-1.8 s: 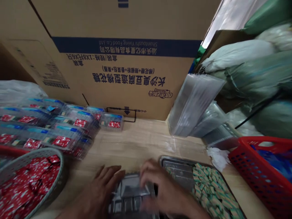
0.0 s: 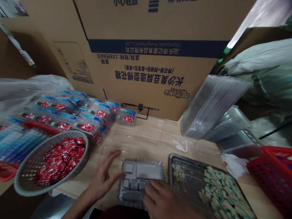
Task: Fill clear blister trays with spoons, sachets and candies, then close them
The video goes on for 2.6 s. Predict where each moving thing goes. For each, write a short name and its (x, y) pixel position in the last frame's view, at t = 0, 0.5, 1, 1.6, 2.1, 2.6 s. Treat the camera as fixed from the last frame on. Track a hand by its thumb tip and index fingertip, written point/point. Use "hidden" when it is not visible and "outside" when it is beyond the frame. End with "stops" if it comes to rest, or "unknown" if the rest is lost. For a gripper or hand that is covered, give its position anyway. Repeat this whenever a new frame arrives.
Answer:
stack of clear blister trays: (141, 182) (143, 195) (141, 196) (139, 203) (141, 204) hidden
left hand: (122, 169)/(121, 153) (126, 188)/(127, 176) (136, 143)/(132, 137) (136, 192)/(142, 172) (137, 184)/(140, 176) (117, 212)/(129, 165)
right hand: (145, 201)/(147, 203) (161, 184)/(159, 189) (152, 201)/(146, 177) outside/(144, 218) outside unknown

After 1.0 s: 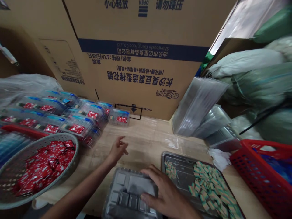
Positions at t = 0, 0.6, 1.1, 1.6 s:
stack of clear blister trays: (133, 196) (131, 204) (133, 204) hidden
left hand: (128, 144)/(125, 138) (128, 192)/(134, 172) (129, 184)/(132, 176) (107, 213)/(121, 165)
right hand: (144, 200)/(139, 176) outside outside unknown

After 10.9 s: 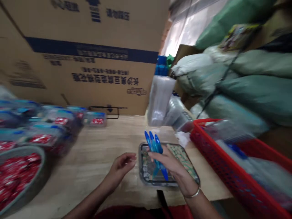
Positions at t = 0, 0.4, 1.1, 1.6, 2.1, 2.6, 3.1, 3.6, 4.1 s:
bunch of blue spoons: (156, 154) (130, 164) (146, 162) (145, 158) (145, 156) (133, 152) (132, 152) (141, 151) (133, 149)
blue spoon: hidden (104, 156) (127, 165) (128, 164) (124, 163) stops
left hand: (135, 162)/(135, 157) (105, 151)/(108, 151) (126, 166)/(131, 165) (129, 167)/(132, 157) (122, 143)/(126, 143) (127, 142)/(129, 143) (128, 149)/(125, 156) (116, 128)/(118, 129) (129, 135)/(129, 136)
right hand: (150, 153)/(149, 151) (121, 162)/(122, 168) (138, 158)/(140, 164) (135, 154)/(138, 159) (135, 148)/(135, 150) (123, 147)/(125, 151) (124, 151)/(123, 152) (137, 140)/(135, 141) (130, 135)/(128, 141)

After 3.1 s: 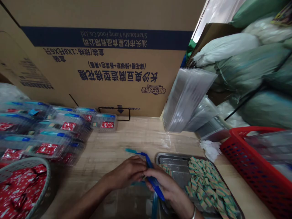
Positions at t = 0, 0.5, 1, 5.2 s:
bunch of blue spoons: (153, 176) (164, 175) (153, 172) (201, 166)
left hand: (148, 176)/(144, 183) (129, 134)/(131, 136) (148, 152)/(147, 150) (107, 143)/(109, 136)
right hand: (142, 174)/(141, 173) (158, 159)/(153, 156) (149, 151)/(145, 157) (201, 163)/(198, 159)

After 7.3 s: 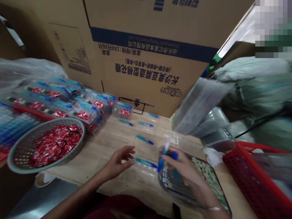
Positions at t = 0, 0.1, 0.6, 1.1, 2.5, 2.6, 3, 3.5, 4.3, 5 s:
clear blister tray: (109, 167) (109, 167) (109, 167) (104, 165) (115, 166) (114, 166) (115, 170) (116, 166) (112, 172) (112, 172)
bunch of blue spoons: (165, 157) (148, 159) hidden hidden hidden hidden hidden hidden hidden hidden
blue spoon: hidden hidden (115, 139) (120, 134) stops
blue spoon: hidden hidden (135, 176) (136, 163) (118, 156) stops
left hand: (133, 161)/(134, 148) (138, 164)/(139, 150) (119, 139)/(114, 138) (106, 150)/(106, 142) (126, 148)/(126, 135) (126, 146)/(126, 136) (127, 150)/(126, 137) (129, 160)/(130, 141) (70, 150)/(77, 140) (73, 144)/(77, 144)
right hand: (153, 156)/(153, 153) (143, 155)/(143, 153) (131, 168)/(129, 170) (135, 159)/(135, 159) (134, 168)/(135, 154) (133, 170)/(134, 155) (133, 155)/(135, 142) (140, 147)/(144, 139) (141, 159)/(141, 153) (145, 158)/(144, 153)

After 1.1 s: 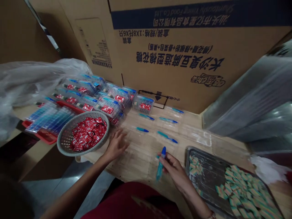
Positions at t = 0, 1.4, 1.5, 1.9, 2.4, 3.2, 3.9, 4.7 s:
clear blister tray: (125, 157) (135, 159) (134, 159) (135, 163) (136, 160) (133, 165) stops
blue spoon: (161, 163) (141, 154) stops
left hand: (127, 143)/(127, 136) (146, 143)/(146, 130) (146, 142)/(145, 131) (148, 146)/(146, 132) (151, 157)/(151, 137) (96, 140)/(101, 132) (99, 135)/(102, 136) (153, 166)/(150, 160)
right hand: (159, 158)/(157, 157) (155, 165)/(155, 150) (154, 166)/(155, 151) (153, 151)/(156, 138) (161, 144)/(165, 135) (163, 156)/(162, 150) (168, 157)/(166, 151) (176, 165)/(170, 165)

